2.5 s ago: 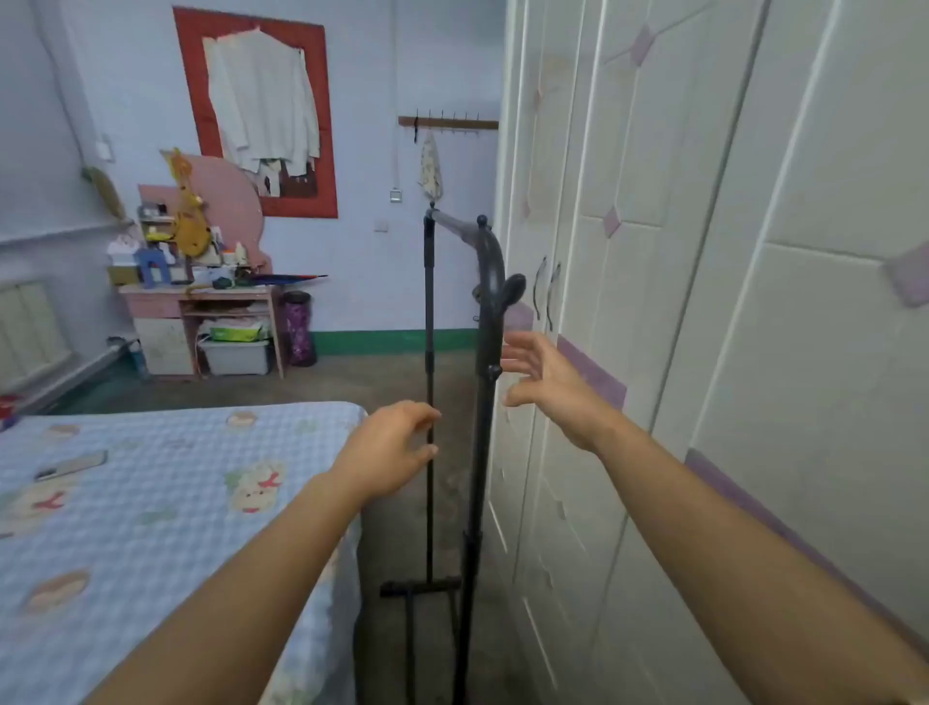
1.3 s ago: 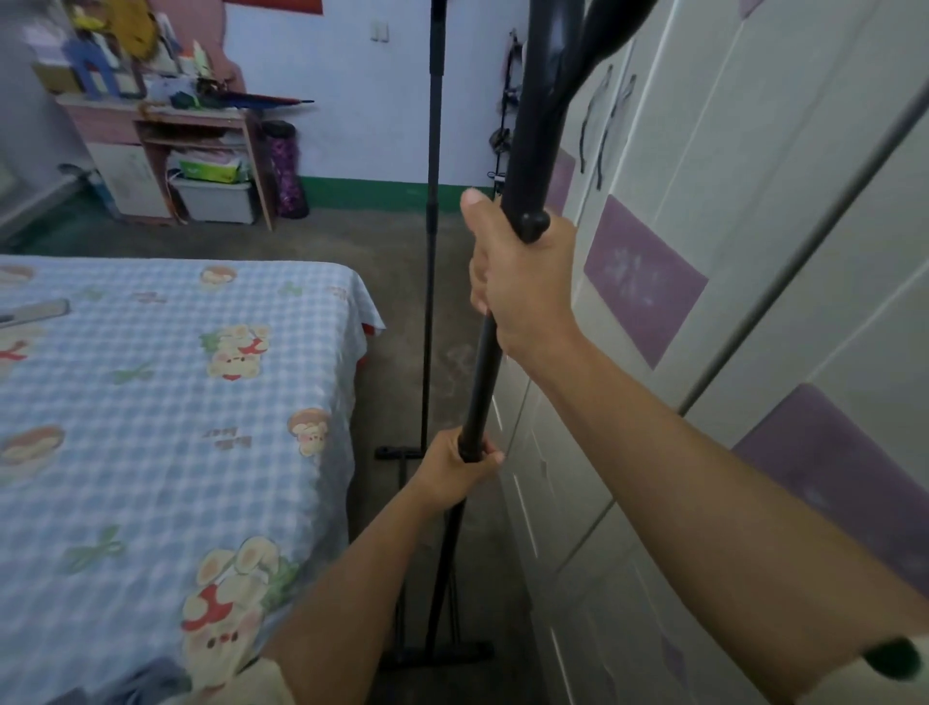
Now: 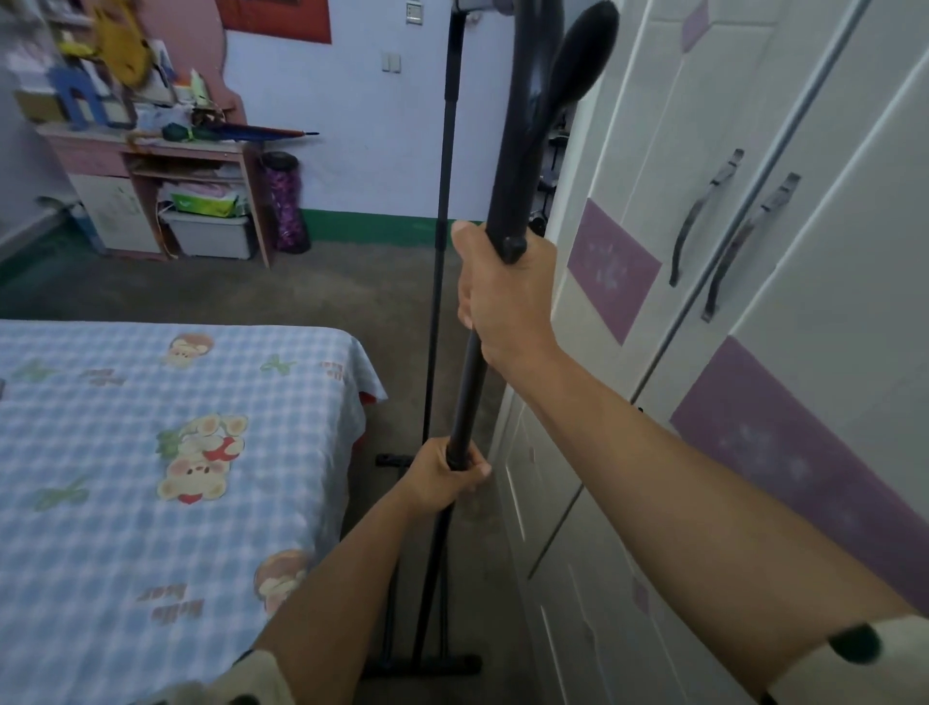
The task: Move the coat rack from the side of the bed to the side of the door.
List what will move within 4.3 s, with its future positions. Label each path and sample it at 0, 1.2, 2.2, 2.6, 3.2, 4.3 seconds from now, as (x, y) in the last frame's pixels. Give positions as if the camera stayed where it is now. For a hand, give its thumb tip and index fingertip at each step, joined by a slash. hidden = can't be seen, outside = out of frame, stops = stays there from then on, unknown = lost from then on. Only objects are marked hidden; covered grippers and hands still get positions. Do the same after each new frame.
black metal coat rack: (469, 392) (442, 219) (458, 163) (470, 154) (499, 147) (517, 146)
left hand: (487, 469)/(478, 473) (454, 274)/(449, 278) (464, 206)/(461, 207) (475, 193)/(471, 193) (501, 181)/(498, 184) (520, 176)/(517, 178)
right hand: (456, 235)/(470, 262) (434, 115)/(447, 127) (456, 84)/(458, 86) (469, 81)/(468, 84) (498, 80)/(498, 82) (517, 85)/(522, 83)

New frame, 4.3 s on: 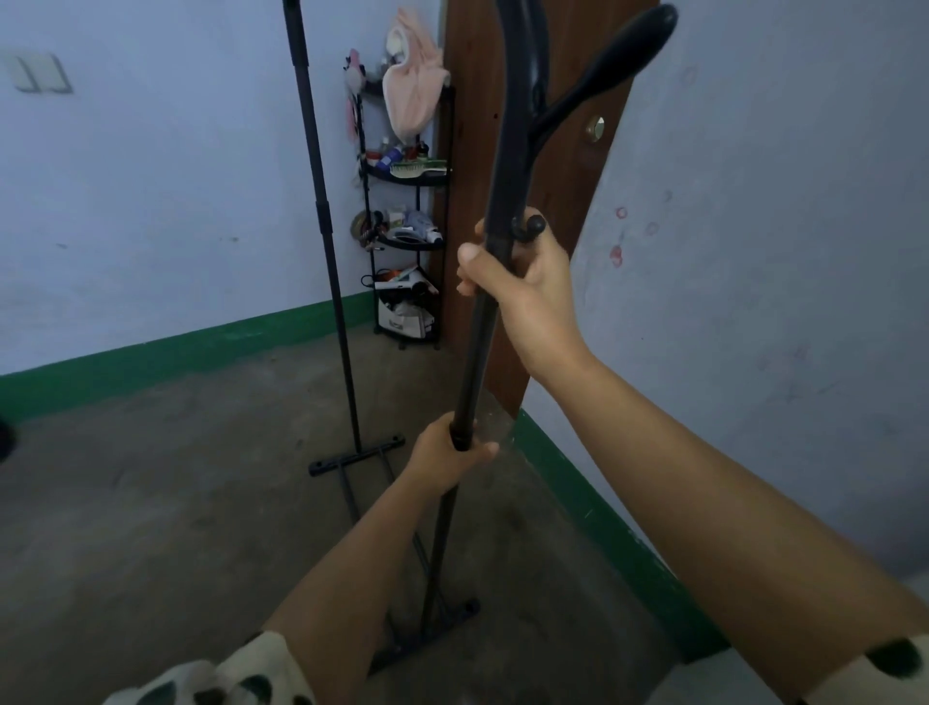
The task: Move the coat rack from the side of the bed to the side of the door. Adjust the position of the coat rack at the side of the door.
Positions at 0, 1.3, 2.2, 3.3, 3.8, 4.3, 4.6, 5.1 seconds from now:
black metal coat rack: (472, 375) (232, 261) (232, 261) (368, 261) (375, 296) (376, 307) (376, 322) (388, 348)
left hand: (499, 444)/(478, 427) (237, 304)/(226, 293) (295, 199)/(304, 181) (300, 208)/(308, 207) (319, 225)/(314, 220) (322, 235)/(313, 230) (319, 252)/(311, 253) (329, 283)/(316, 280)
right hand: (466, 251)/(481, 240) (176, 194)/(182, 193) (287, 127)/(315, 112) (329, 116)/(317, 133) (334, 125)/(311, 127) (331, 133)/(309, 136) (326, 144)/(303, 148) (335, 171)/(306, 170)

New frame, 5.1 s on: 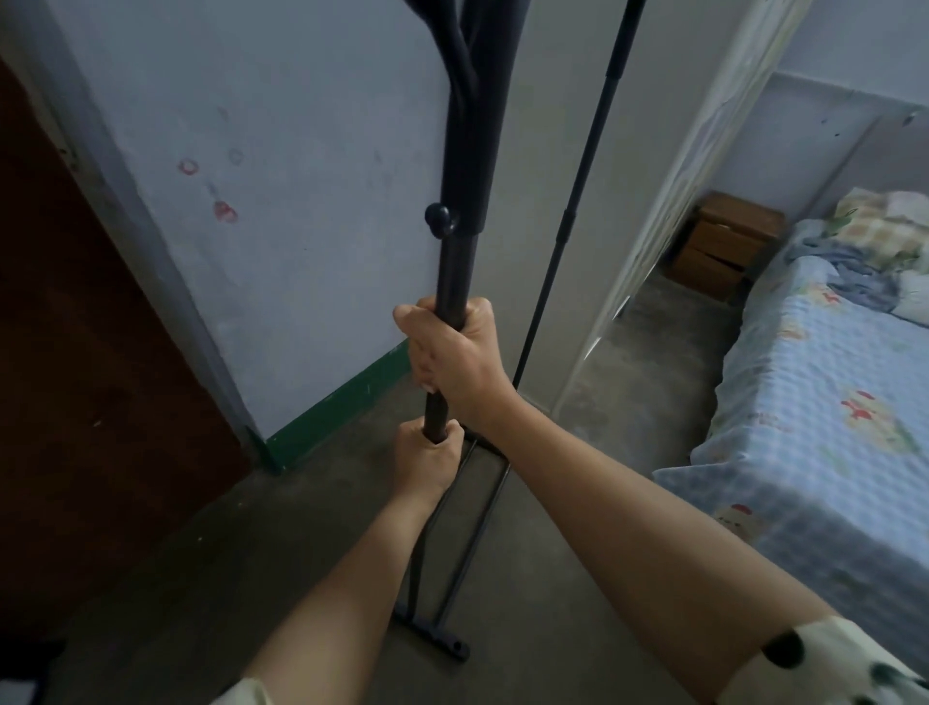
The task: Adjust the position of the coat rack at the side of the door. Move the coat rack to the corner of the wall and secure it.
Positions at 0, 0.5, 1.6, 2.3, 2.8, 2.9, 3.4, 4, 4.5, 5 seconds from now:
black metal coat rack: (436, 417) (442, 360) (387, 325) (349, 314) (303, 261) (293, 258) (273, 234) (265, 225) (269, 233) (269, 233)
left hand: (452, 430)/(453, 450) (456, 369)/(455, 388) (420, 334)/(410, 348) (379, 334)/(370, 347) (334, 289)/(326, 299) (324, 285)/(317, 295) (305, 263)/(299, 272) (303, 256)/(289, 257) (307, 256)/(286, 269) (461, 231)/(451, 234)
right hand: (398, 316)/(427, 347) (412, 254)/(436, 275) (339, 224)/(381, 247) (299, 210)/(333, 220) (250, 162)/(277, 171) (239, 159)/(263, 167) (219, 139)/(233, 145) (209, 124)/(210, 137) (255, 131)/(273, 142) (462, 156)/(467, 159)

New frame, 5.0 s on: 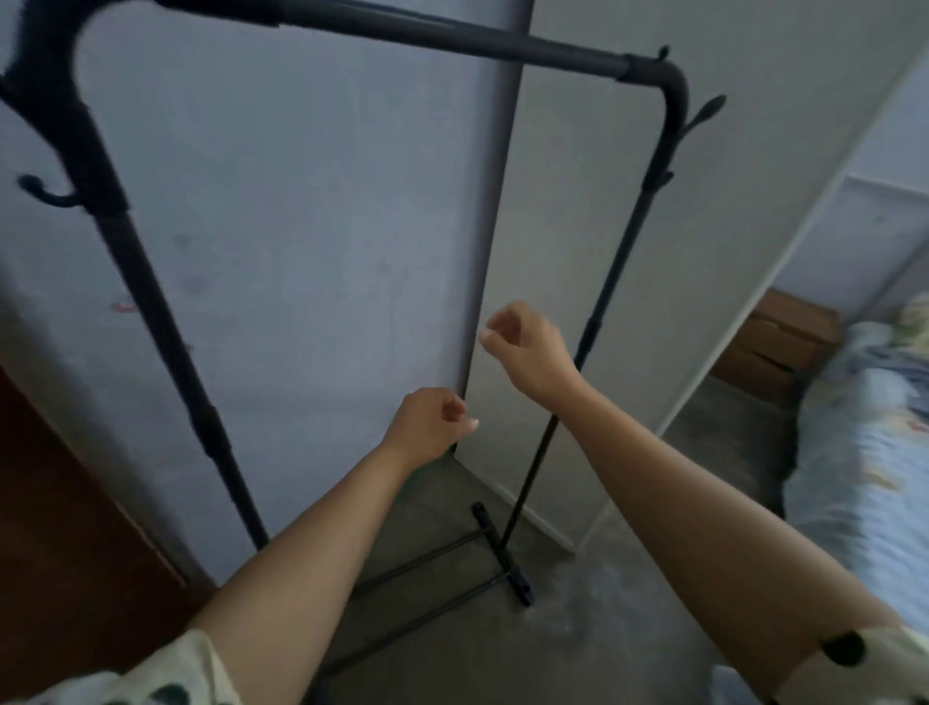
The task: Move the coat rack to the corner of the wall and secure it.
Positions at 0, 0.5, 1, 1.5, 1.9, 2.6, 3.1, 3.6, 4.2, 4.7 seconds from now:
black metal coat rack: (208, 424) (208, 424) (576, 341) (551, 315) (523, 303) (503, 283) (508, 280) (519, 291) (519, 291) (203, 442)
left hand: (476, 421)/(464, 418) (606, 366)/(582, 345) (598, 346)/(584, 332) (563, 321)/(555, 310) (535, 307)/(527, 300) (510, 290)/(508, 284) (518, 289)/(504, 283) (508, 283)/(483, 272) (319, 407)/(298, 406) (249, 441)/(216, 431)
right hand: (484, 330)/(490, 330) (620, 291)/(639, 276) (592, 263)/(604, 277) (559, 246)/(565, 255) (527, 233)/(536, 242) (500, 215)/(514, 226) (504, 218)/(510, 216) (511, 216)/(538, 195) (272, 355)/(251, 297) (142, 359)/(160, 373)

